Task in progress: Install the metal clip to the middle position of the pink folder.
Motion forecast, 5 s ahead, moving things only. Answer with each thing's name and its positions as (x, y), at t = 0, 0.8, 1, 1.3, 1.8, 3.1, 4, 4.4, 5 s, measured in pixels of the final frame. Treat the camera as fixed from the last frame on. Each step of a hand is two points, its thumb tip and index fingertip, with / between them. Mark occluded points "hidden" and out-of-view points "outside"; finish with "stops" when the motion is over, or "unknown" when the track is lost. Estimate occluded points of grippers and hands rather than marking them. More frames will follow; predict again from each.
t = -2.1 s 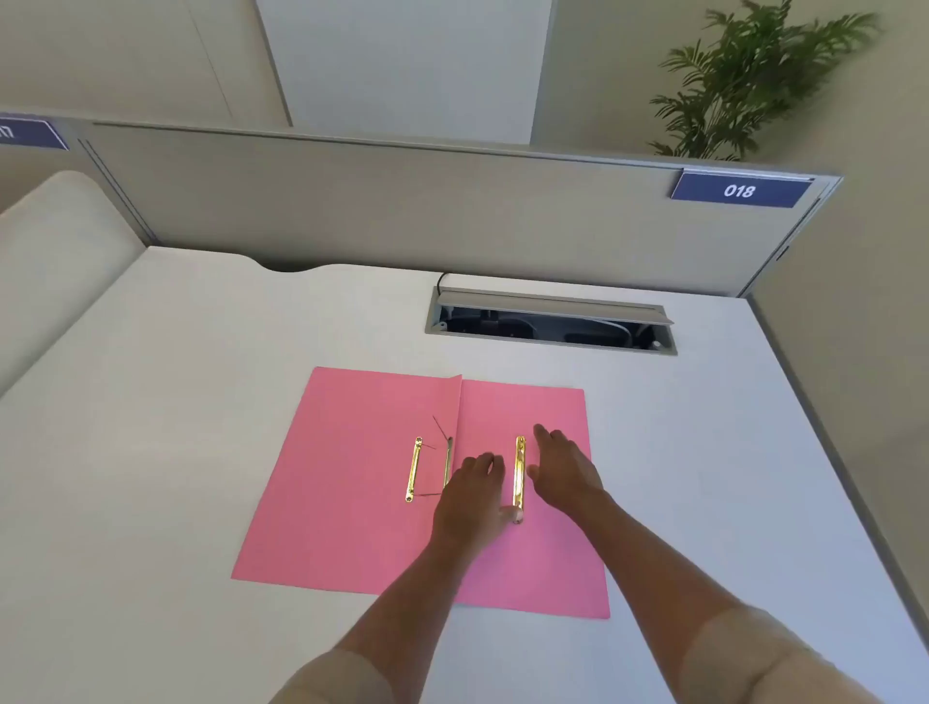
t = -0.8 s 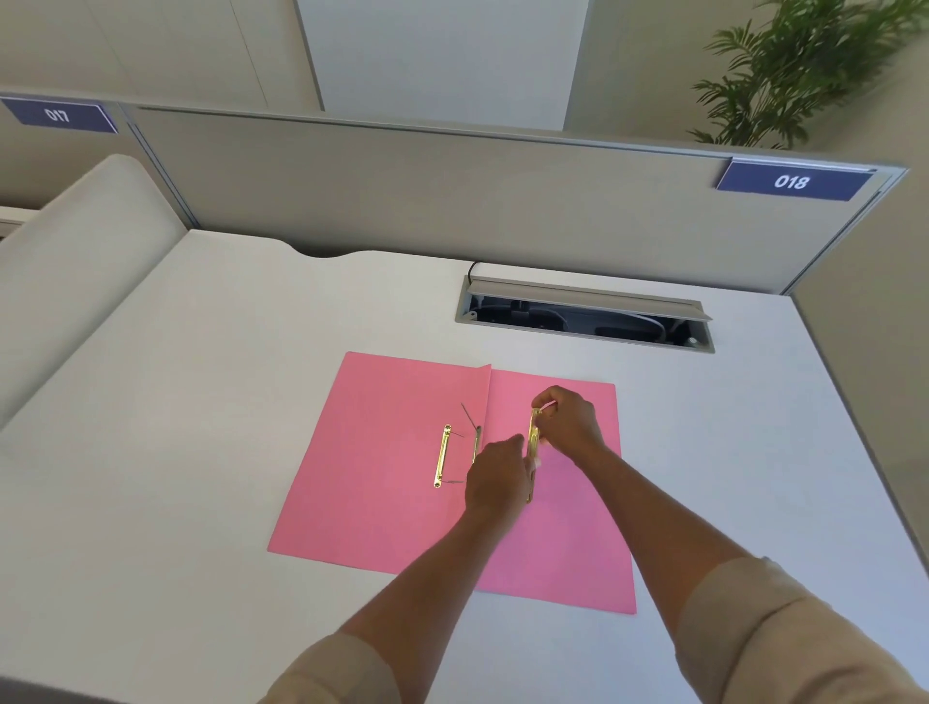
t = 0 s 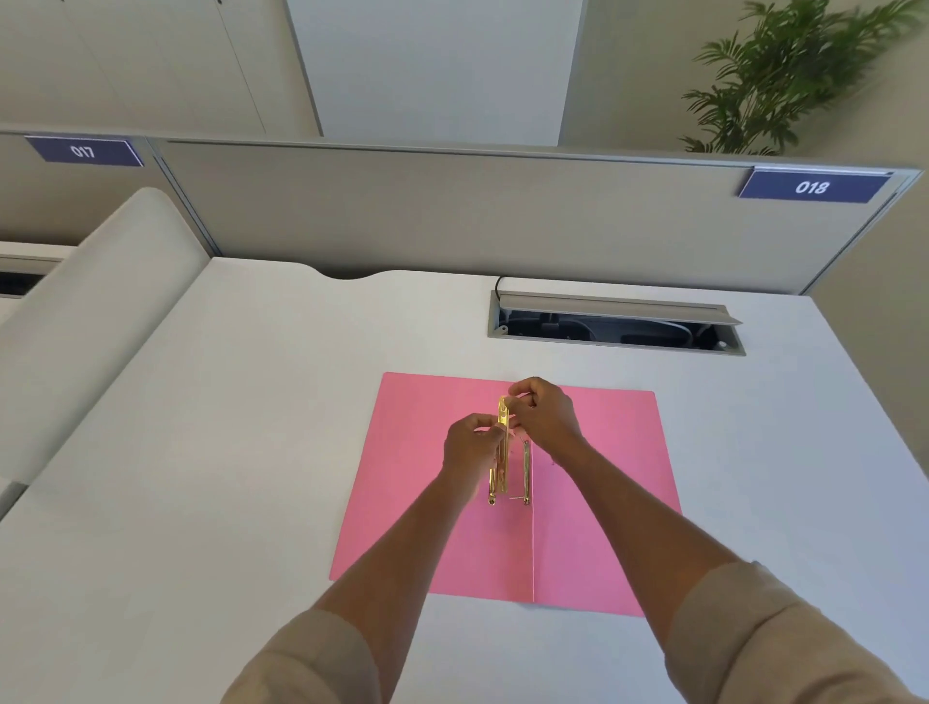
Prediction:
gold metal clip bar: (502, 443) (497, 448) (500, 450) (503, 451) (503, 454) (506, 457) (505, 454) (508, 457) (522, 470)
left hand: (496, 432)/(500, 430) (499, 438)/(500, 437) (501, 438)/(502, 439) (505, 438)/(506, 440) (507, 440)/(505, 442) (508, 442)/(505, 445) (509, 440)/(508, 448) (512, 443)/(510, 448) (516, 457)/(516, 457)
right hand: (516, 403)/(512, 398) (516, 429)/(506, 428) (513, 433)/(506, 432) (515, 435)/(507, 434) (528, 491)/(515, 474) (528, 491)/(516, 485) (516, 492)/(511, 493) (521, 494)/(512, 491) (543, 497)/(535, 486)

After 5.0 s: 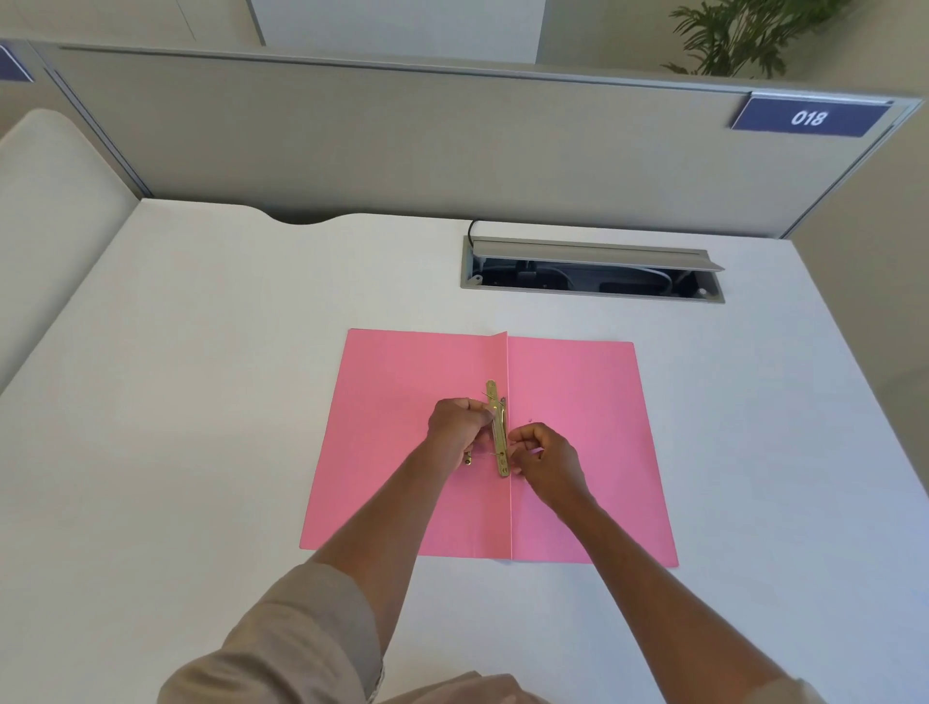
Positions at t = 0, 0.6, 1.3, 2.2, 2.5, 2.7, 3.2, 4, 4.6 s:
right hand: (520, 455)/(511, 445) (516, 460)/(511, 449) (515, 407)/(512, 402) (513, 391)/(508, 392) (511, 387)/(503, 390) (513, 388)/(508, 388) (510, 386)/(502, 386) (511, 385)/(514, 384) (512, 385)/(514, 383)

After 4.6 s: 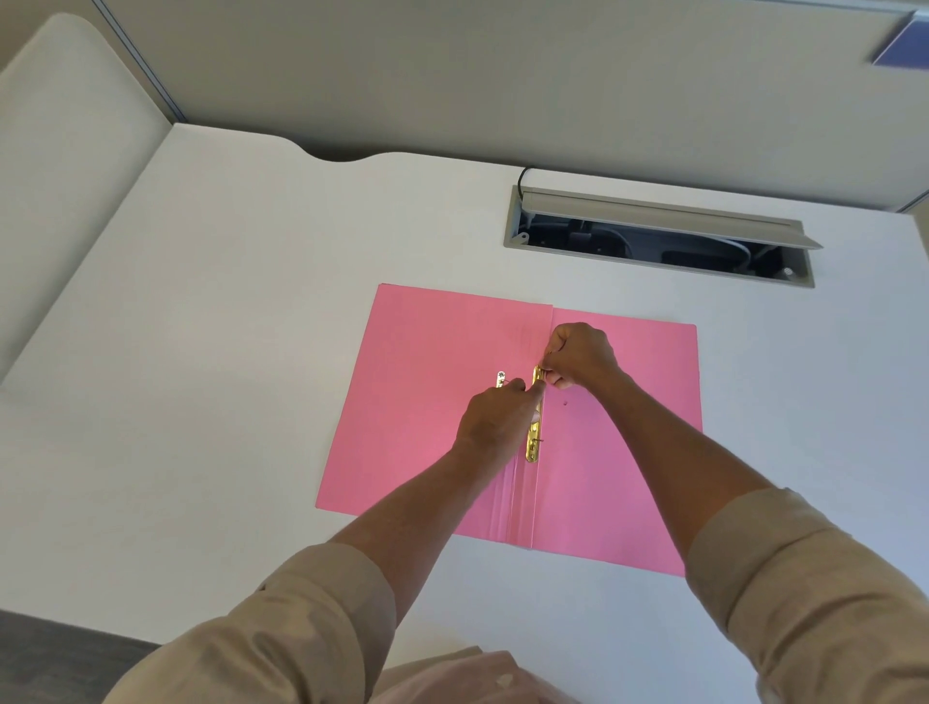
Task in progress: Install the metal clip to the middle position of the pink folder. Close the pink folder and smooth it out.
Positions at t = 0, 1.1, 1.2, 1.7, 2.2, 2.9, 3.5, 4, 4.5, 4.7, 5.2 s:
left hand: (528, 407)/(534, 380) (528, 420)/(539, 391) (528, 421)/(539, 391) (530, 424)/(539, 390) (528, 422)/(541, 389) (533, 422)/(543, 386) (533, 425)/(542, 387) (438, 418)/(428, 388) (380, 392)/(343, 367) (369, 384)/(336, 363) (354, 375)/(357, 378)
right hand: (551, 362)/(554, 360) (559, 461)/(545, 460) (567, 465)/(542, 461) (557, 459)/(536, 459) (546, 473)/(529, 474) (589, 455)/(587, 464) (589, 427)/(623, 390) stops

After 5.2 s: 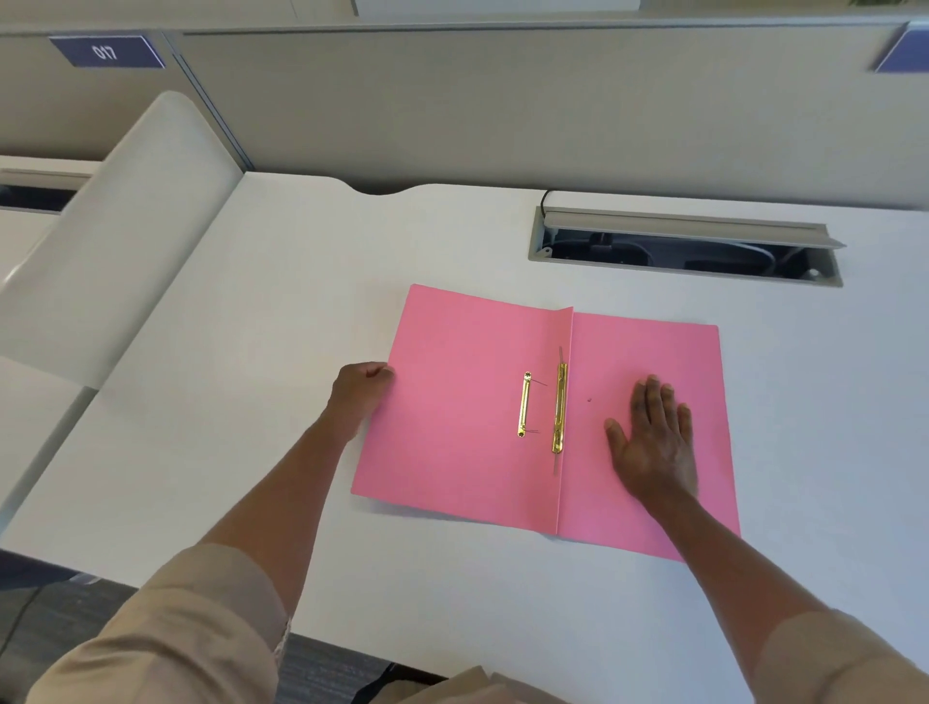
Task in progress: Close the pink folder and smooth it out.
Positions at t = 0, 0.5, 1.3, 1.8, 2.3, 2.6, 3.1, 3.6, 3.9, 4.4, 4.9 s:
pink folder: (555, 418) (561, 418) (658, 433) (655, 424) (620, 429) (618, 429) (618, 429) (604, 432) (602, 433) (603, 434) (569, 423)
left hand: (393, 372)/(396, 375) (443, 319)/(452, 321) (711, 339)/(712, 291) (753, 387)/(752, 339) (719, 434)/(718, 446) (715, 433)/(708, 434) (665, 437)/(664, 413) (577, 422)/(549, 379) (546, 412)/(540, 370) (535, 409)/(541, 371) (497, 405)/(503, 370)
right hand: (614, 421)/(648, 386) (613, 424)/(647, 388) (658, 424)/(685, 387) (744, 431)/(754, 396) (747, 431)/(754, 397) (746, 432)/(756, 396) (731, 434)/(744, 399) (664, 437)/(683, 401) (664, 435)/(683, 400) (662, 434)/(680, 399) (654, 427)/(661, 392)

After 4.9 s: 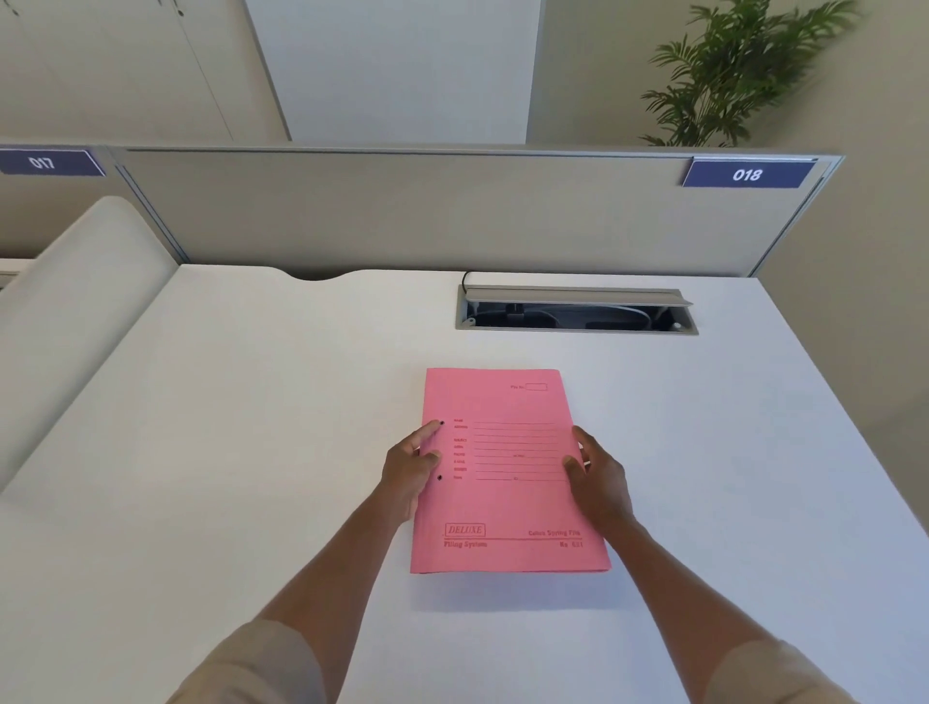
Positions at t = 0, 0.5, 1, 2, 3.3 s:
pink folder: (502, 466) (429, 438) (385, 346) (396, 337) (394, 336)
left hand: (436, 457)/(440, 425) (355, 432)/(365, 396) (322, 344)/(332, 311) (342, 331)/(341, 309) (390, 341)/(381, 316)
right hand: (572, 459)/(574, 429) (490, 433)/(495, 397) (444, 353)/(452, 320) (441, 342)/(445, 326) (414, 341)/(425, 316)

